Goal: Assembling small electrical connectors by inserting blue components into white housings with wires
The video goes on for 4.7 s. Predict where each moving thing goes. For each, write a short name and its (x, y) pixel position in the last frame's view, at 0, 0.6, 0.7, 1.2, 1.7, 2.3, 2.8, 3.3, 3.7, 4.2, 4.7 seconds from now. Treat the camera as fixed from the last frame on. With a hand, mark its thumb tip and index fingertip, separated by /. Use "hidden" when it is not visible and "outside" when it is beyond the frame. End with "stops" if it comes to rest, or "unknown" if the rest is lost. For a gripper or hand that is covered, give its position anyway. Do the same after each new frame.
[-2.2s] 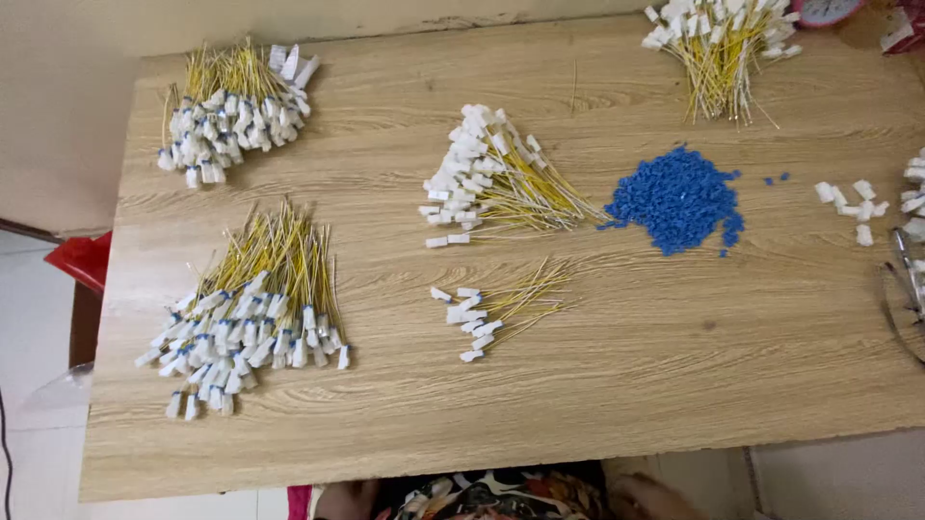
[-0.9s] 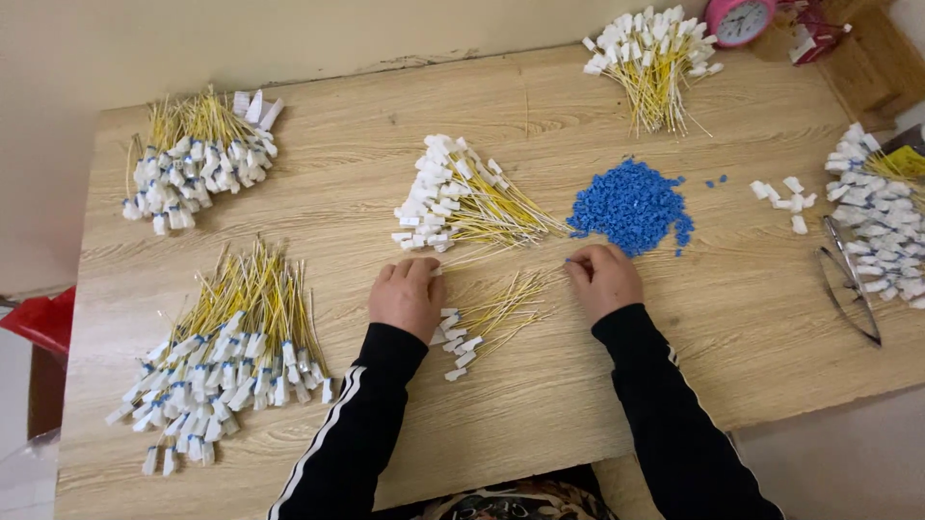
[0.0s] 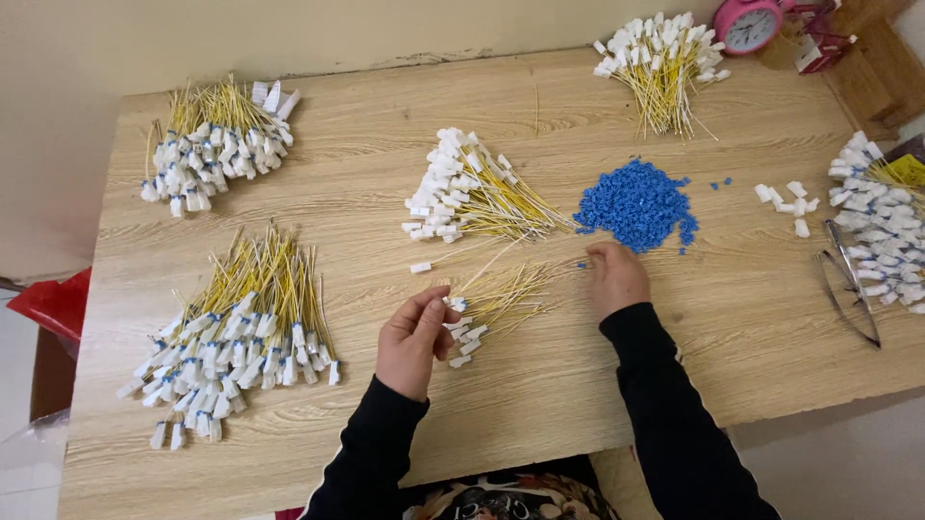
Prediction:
white connector with wires: (458, 302) (459, 306) (459, 306) (466, 307) (480, 314) (477, 314) (486, 314) (486, 310) (467, 303) hidden hidden
white connector with wires: (422, 267) (422, 267) (422, 267) (422, 267) (422, 267) (422, 267) (422, 267) (422, 267) (422, 267) (434, 258) (445, 249)
small blue insert: (581, 264) (546, 285) (538, 290) (494, 316) (480, 313) (476, 312) (485, 312) hidden hidden hidden hidden
pile of white connectors with yellow wires: (474, 191) (474, 191) (474, 191) (474, 191) (474, 191) (474, 191) (474, 191) (474, 191) (474, 191) (475, 190) (451, 169)
left hand: (437, 303)/(447, 291) (446, 317)/(452, 300) (445, 315)/(452, 299) (452, 307)/(471, 305) (475, 321)/(490, 310) (469, 318)/(486, 311) (477, 315)/(492, 309) (477, 313)/(492, 309) (464, 311)/(463, 302) (441, 267)/(440, 248) (434, 269)/(442, 249)
right hand: (592, 255)/(590, 251) (585, 265)/(592, 263) (584, 269)/(592, 267) (500, 323)/(500, 310) (491, 308)/(488, 304) (489, 328)/(478, 304) (495, 333)/(488, 304) (498, 341)/(490, 308) (600, 263)/(603, 249) (513, 243)/(531, 202) (486, 200)/(485, 157)

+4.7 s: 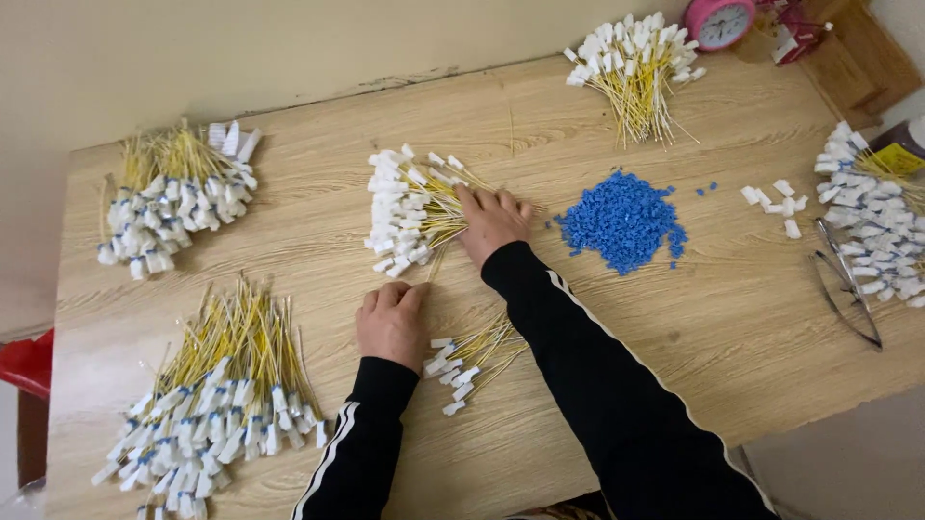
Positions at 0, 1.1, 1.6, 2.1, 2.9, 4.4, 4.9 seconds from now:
white connector with wires: (429, 283) (429, 318) (425, 314) (411, 340) (450, 338) (467, 345) (477, 349)
left hand: (418, 312)/(425, 290) (421, 327)/(425, 314) (420, 324)/(429, 311) (414, 342)/(417, 324) (442, 342)/(441, 323) (454, 347)/(459, 334) (471, 357)/(472, 344)
right hand: (466, 234)/(460, 189) (543, 227)/(557, 229) (470, 292)/(471, 281) (489, 277)/(489, 271) (475, 347)/(467, 337) (466, 361)/(462, 337) (479, 345)/(476, 340)

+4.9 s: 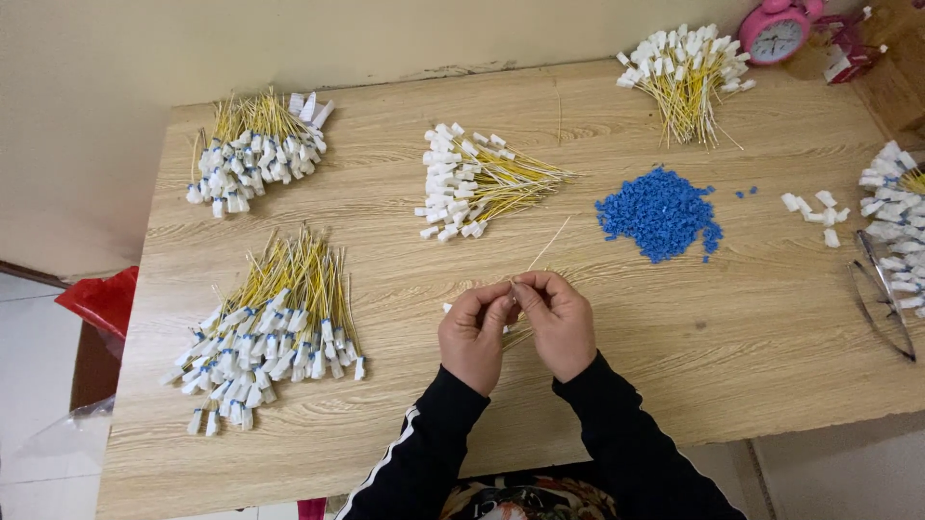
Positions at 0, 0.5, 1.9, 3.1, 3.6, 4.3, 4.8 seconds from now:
white connector with wires: hidden hidden hidden hidden (449, 265) (512, 288) (506, 289)
small blue insert: hidden hidden hidden (589, 243) hidden hidden (507, 286)
left hand: (507, 298)/(509, 287) (511, 298)/(515, 287) (501, 289)/(501, 280) (473, 249)/(468, 239) (457, 276)/(450, 260) (508, 302)/(505, 284) (497, 294)/(497, 280)
right hand: (515, 288)/(513, 285) (523, 286)/(521, 285) (540, 287)/(537, 271) (591, 249)/(593, 238) (586, 244)/(593, 247) (515, 283)/(516, 274) (516, 297)/(509, 280)

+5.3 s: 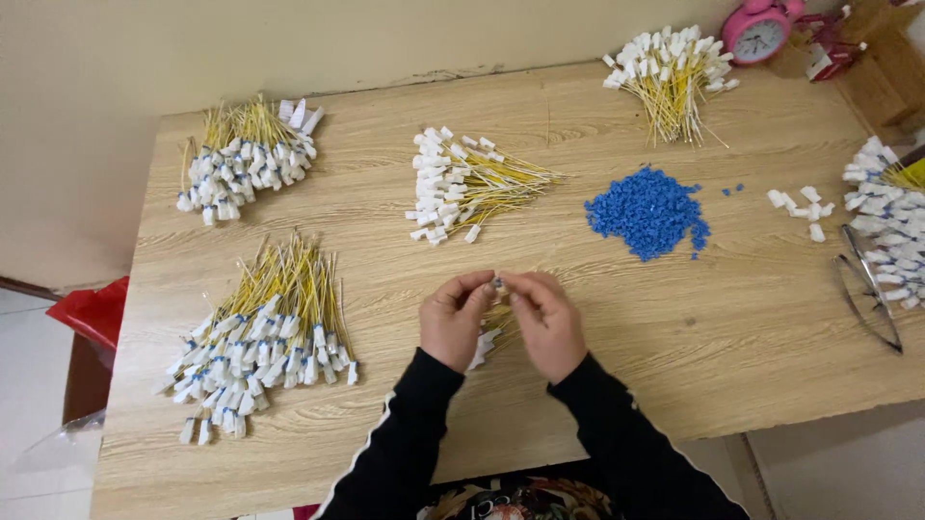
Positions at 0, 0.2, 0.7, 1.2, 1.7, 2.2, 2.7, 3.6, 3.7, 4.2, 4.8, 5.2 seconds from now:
white connector with wires: (497, 285) (476, 295) hidden hidden hidden hidden hidden hidden hidden hidden hidden hidden
white connector with wires: (473, 233) (473, 233) (473, 233) (473, 233) (473, 251) (484, 264) (499, 295) (513, 301) (512, 301) (505, 300) (490, 300) (470, 304)
small blue insert: hidden hidden hidden (589, 263) (576, 268) (562, 274) (539, 292) (519, 294) (517, 294) (504, 295) hidden hidden
left hand: (492, 287)/(491, 274) (478, 291)/(479, 280) (476, 258)/(462, 240) (472, 243)/(463, 235) (475, 260)/(468, 247) (481, 271)/(482, 258) (497, 303)/(494, 284) (512, 316)/(507, 293) (512, 314)/(508, 291) (503, 306)/(500, 287) (488, 303)/(489, 291) (482, 325)/(490, 315)
right hand: (518, 291)/(513, 276) (591, 254)/(599, 246) (598, 237)/(608, 241) (612, 267)/(612, 260) (585, 263)/(594, 264) (566, 280)/(559, 263) (543, 296)/(536, 283) (520, 292)/(517, 279) (521, 295)/(516, 281) (516, 313)/(509, 287) (570, 278)/(573, 261) (589, 243)/(592, 234)

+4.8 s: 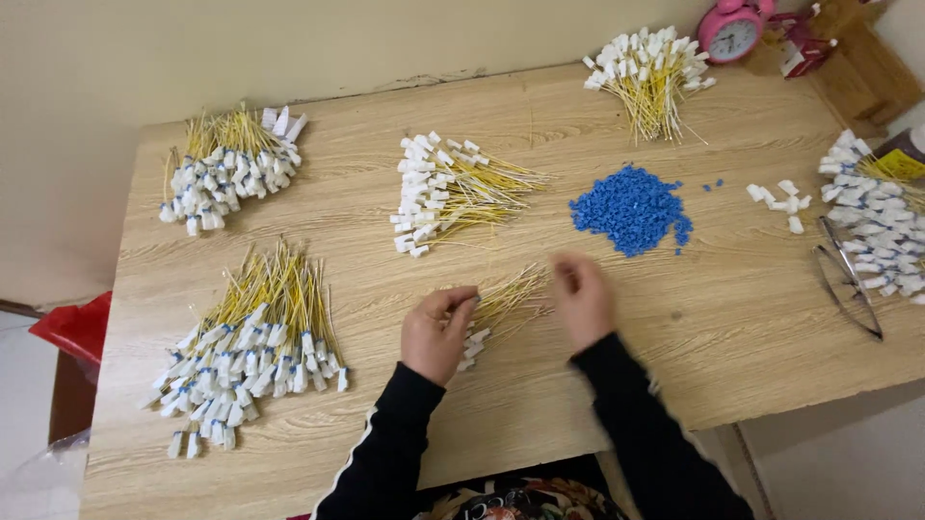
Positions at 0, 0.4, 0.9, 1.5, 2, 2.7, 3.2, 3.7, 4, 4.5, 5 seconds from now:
white connector with wires: (476, 299) (456, 303) (456, 303) hidden hidden hidden hidden hidden hidden hidden hidden
white connector with wires: hidden hidden hidden hidden hidden (409, 250) (399, 239) (405, 258) (445, 291) (478, 298) (485, 303)
small blue insert: hidden hidden hidden hidden (588, 248) (549, 266) (513, 283) (510, 286) (499, 292) (480, 294) hidden
left hand: (474, 303)/(475, 290) (468, 324)/(476, 313) (461, 323)/(469, 315) (465, 314)/(470, 305) (422, 270)/(415, 242) (437, 275)/(426, 257) (416, 258)/(416, 244) (412, 263)/(402, 256) (444, 287)/(442, 278) (479, 305)/(477, 290) (487, 314)/(484, 287)
right hand: (556, 275)/(557, 258) (574, 240)/(577, 231) (479, 233)/(485, 231) (595, 239)/(591, 229) (600, 250)/(602, 239) (579, 254)/(590, 254) (520, 282)/(509, 274) (515, 282)/(505, 278) (506, 288)/(496, 285) (487, 290)/(485, 286) (497, 288)/(490, 286)

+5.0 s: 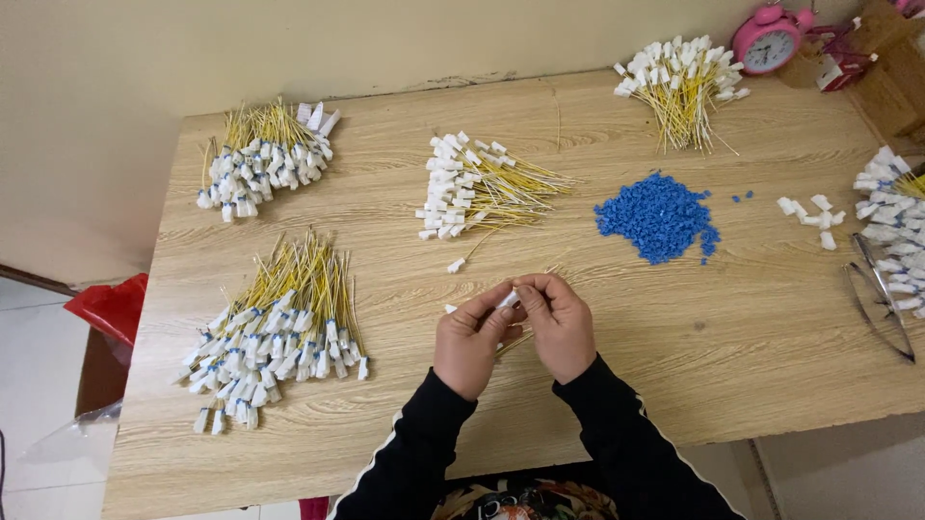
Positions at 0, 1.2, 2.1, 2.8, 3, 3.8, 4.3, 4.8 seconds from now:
white connector with wires: (455, 266) (455, 266) (460, 266) (478, 273) (478, 275) (487, 272) (491, 274) (482, 281)
left hand: (512, 310)/(510, 284) (494, 304)/(498, 289) (459, 274)/(455, 261) (477, 281)/(478, 268) (477, 281)/(477, 269) (484, 283)/(484, 267) (488, 281)/(491, 266) (481, 283)/(487, 271)
right hand: (524, 284)/(517, 283) (601, 273)/(604, 260) (592, 241)/(604, 240) (525, 274)/(532, 265) (494, 275)/(496, 263) (495, 265)/(492, 257) (505, 286)/(495, 261) (529, 289)/(508, 257)

